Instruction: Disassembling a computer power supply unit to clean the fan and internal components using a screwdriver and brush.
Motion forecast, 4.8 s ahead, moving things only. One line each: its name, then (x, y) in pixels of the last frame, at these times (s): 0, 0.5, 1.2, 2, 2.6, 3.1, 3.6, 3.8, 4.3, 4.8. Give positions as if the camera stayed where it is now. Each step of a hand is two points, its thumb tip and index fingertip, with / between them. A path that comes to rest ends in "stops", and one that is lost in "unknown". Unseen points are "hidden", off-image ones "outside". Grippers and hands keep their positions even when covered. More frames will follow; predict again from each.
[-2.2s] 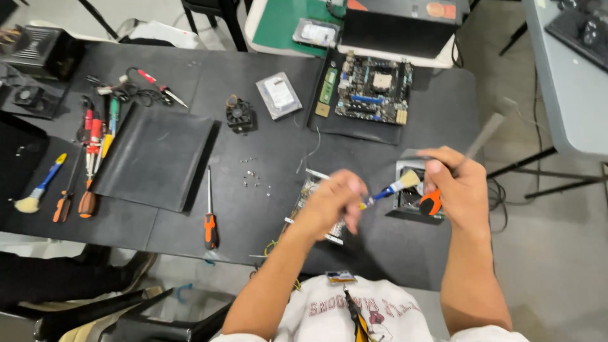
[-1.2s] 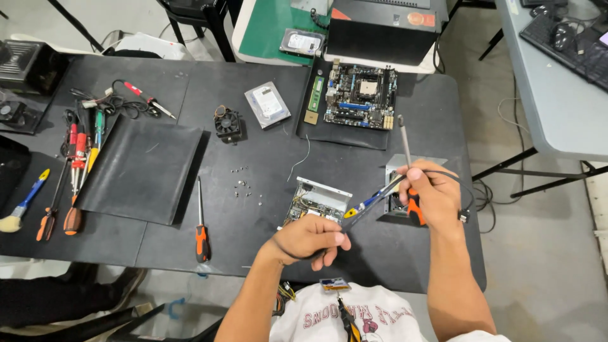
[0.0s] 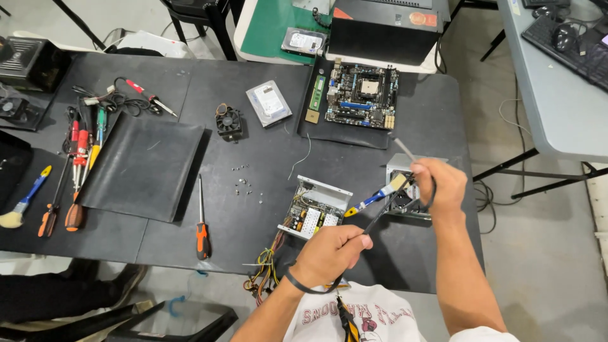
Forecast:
flat black SATA cable: (376, 220) (379, 223) (380, 224) (362, 182) (362, 191) (367, 199) (387, 202) (382, 213) (388, 220) (369, 217)
screwdriver with orange and black handle: (418, 165) (457, 152) (473, 153) (411, 199) (352, 196) (399, 213) (367, 195) (355, 214) (368, 205) (347, 201)
left hand: (369, 239)/(349, 261) (358, 252)/(347, 270) (347, 254)/(352, 269) (340, 210)/(353, 218) (346, 209)/(351, 217) (350, 235)/(349, 249) (339, 244)/(340, 259) (351, 228)/(346, 243) (341, 218)/(345, 233) (346, 210)/(343, 233)
right hand: (418, 165)/(413, 169) (461, 149)/(449, 163) (464, 147)/(458, 159) (427, 197)/(402, 202) (350, 197)/(342, 195) (393, 196)/(385, 196) (369, 201)/(364, 201) (350, 214)/(343, 219) (366, 207)/(361, 200) (347, 205)/(342, 206)

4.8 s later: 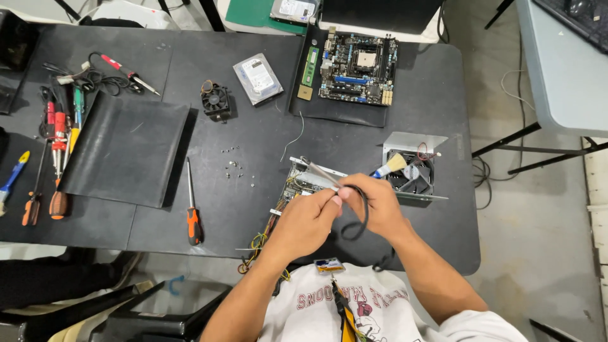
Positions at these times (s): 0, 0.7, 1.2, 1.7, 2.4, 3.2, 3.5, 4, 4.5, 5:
flat black SATA cable: (364, 201) (381, 199) (383, 180) (399, 176) (394, 159) (364, 193) (363, 197) (375, 192) (380, 163) (293, 202)
screwdriver with orange and black handle: (340, 184) (352, 193) (378, 172) (421, 152) (452, 140) (370, 225) (355, 208) (405, 150) (455, 152) (379, 208)
left hand: (339, 195)/(336, 218) (349, 207)/(342, 228) (341, 215)/(332, 235) (327, 231)/(317, 252) (297, 227)/(319, 198) (346, 208)/(347, 228) (340, 217)/(340, 235) (349, 236)/(339, 255) (317, 250)/(324, 231) (289, 191)/(299, 206)
right hand: (341, 190)/(336, 189) (355, 192)/(343, 196) (380, 173)/(378, 184) (428, 155)/(422, 174) (445, 147)/(435, 156) (345, 201)/(341, 207) (345, 197)/(348, 208) (413, 157)/(399, 164) (449, 151)/(436, 166) (377, 214)/(375, 197)

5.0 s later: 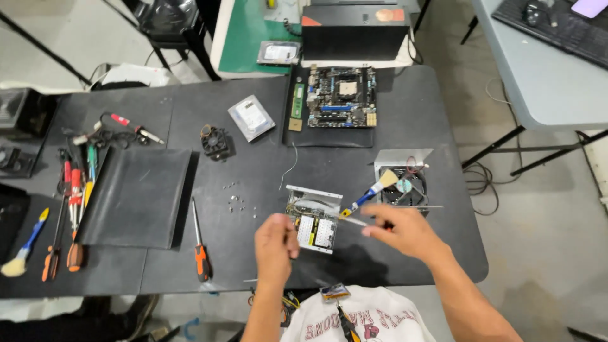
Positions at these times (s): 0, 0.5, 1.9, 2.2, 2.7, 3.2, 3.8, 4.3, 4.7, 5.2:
flat black SATA cable: (288, 228) (283, 186) (321, 151) stops
screwdriver with orange and black handle: (369, 224) (387, 248) (373, 234) (363, 227) (352, 226) (347, 230) (348, 230) (345, 234) stops
paintbrush with blue and yellow handle: (370, 194) (370, 194) (370, 194) (370, 194) (370, 194) (370, 194) (370, 194) (358, 192) (348, 205) (303, 205)
thin pale green wire: (293, 165) (293, 165) (293, 165) (293, 165) (293, 165) (293, 165) (293, 165) (264, 170) (267, 177) (267, 177)
left hand: (280, 218)/(291, 231) (315, 196)/(315, 200) (295, 259)/(277, 237) (282, 250)/(273, 238) (274, 249)/(271, 240) (283, 257)/(274, 240) (288, 187)/(280, 173) (276, 182)/(287, 184) (262, 231)/(268, 227) (265, 227)/(268, 225)
right hand: (367, 231)/(364, 215) (391, 259)/(388, 256) (381, 251)/(380, 243) (370, 240)/(370, 233) (352, 253)/(365, 234) (341, 257)/(362, 230) (343, 247)/(365, 229) (350, 212)/(347, 208) (348, 205)/(347, 200) (311, 212)/(304, 207)

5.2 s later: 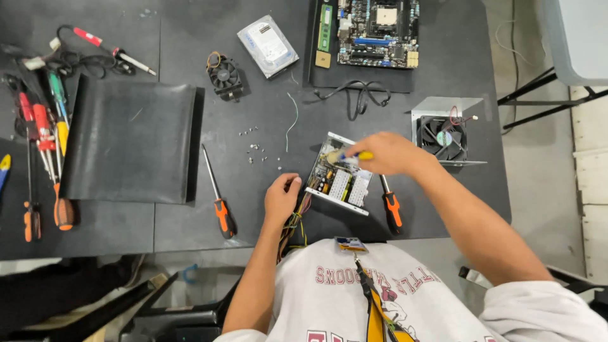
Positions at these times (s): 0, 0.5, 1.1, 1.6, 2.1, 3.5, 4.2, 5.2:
paintbrush with blue and yellow handle: (349, 156) (498, 152) (423, 325) (392, 169) (385, 154) (348, 147) (431, 184) (382, 169)
left hand: (297, 179)/(298, 176) (291, 176)/(296, 177) (291, 177)/(295, 179) (322, 196)/(313, 180) (321, 191)/(313, 180) (313, 192)/(314, 184) (311, 215)/(315, 213) (309, 214)/(303, 207)
right hand: (358, 164)/(347, 158) (473, 153)/(454, 143) (507, 247)/(467, 239) (396, 146)/(382, 151) (377, 153)/(378, 155) (336, 145)/(338, 149) (437, 189)/(431, 189) (377, 163)/(379, 173)

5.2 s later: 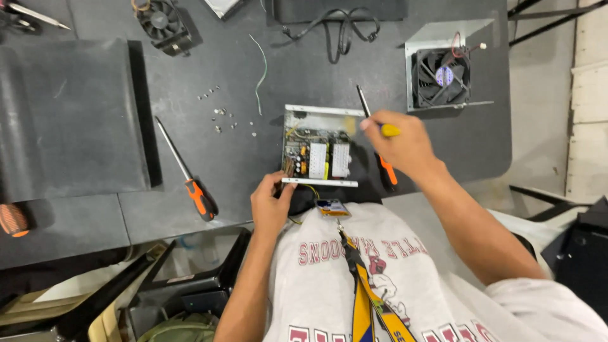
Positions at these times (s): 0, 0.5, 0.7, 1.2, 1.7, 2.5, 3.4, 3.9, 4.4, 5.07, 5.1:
paintbrush with blue and yellow handle: (372, 127) (381, 131) (386, 142) (380, 158) (376, 141) (461, 150) (454, 141) stops
open power supply base with circuit board and wires: (320, 146) (321, 147) (321, 147) (319, 149) (322, 151) (330, 152) (324, 179) stops
metal power supply cover with fan: (444, 69) (444, 69) (444, 69) (444, 69) (444, 69) (444, 69) (501, 60) (353, 135) (316, 84) (306, 99) (305, 100)
left hand: (293, 184)/(285, 176) (293, 184)/(286, 177) (293, 182)/(285, 175) (294, 184)/(286, 176) (294, 183)/(286, 177) (288, 179)/(291, 183) (288, 175)/(278, 162) (308, 144)/(297, 113) (253, 110)/(288, 100) (256, 119)/(269, 120) (255, 119)/(267, 122)
right hand: (366, 120)/(369, 131) (382, 125)/(376, 133) (390, 122)/(386, 139) (380, 130)/(387, 149) (374, 126)/(380, 143) (478, 113)/(491, 115) (564, 66)/(592, 58) (418, 82)/(395, 104) (326, 149)/(318, 135) (297, 167)/(295, 159) (296, 168)/(296, 160)

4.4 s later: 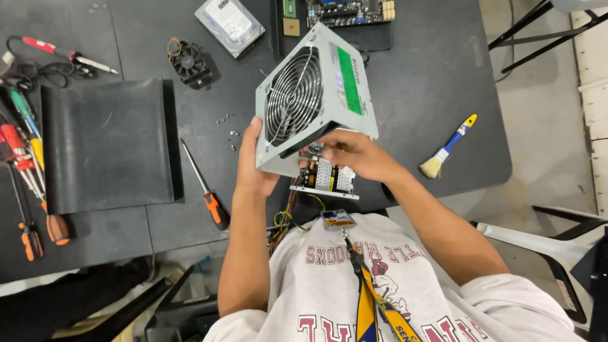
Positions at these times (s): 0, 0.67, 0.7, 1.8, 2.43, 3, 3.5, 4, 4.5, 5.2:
metal power supply cover with fan: (312, 97) (306, 113) (305, 114) (295, 119) (295, 121) (296, 120) (297, 121) (303, 121) (298, 121) (300, 118)
left hand: (257, 116)/(287, 110) (262, 128)/(274, 131) (262, 129)/(272, 132) (258, 138)/(268, 136) (258, 140)/(268, 136) (259, 140)/(268, 136) (261, 139)/(271, 135) (266, 139)/(275, 137) (263, 138)/(273, 138) (256, 134)/(268, 131)
right hand: (324, 153)/(317, 142) (299, 170)/(298, 164) (298, 171)/(298, 166) (302, 166)/(305, 163) (295, 173)/(295, 169) (298, 167)/(293, 165) (299, 166)/(302, 165) (300, 173)/(305, 166) (297, 166)/(304, 162) (300, 168)/(301, 167)

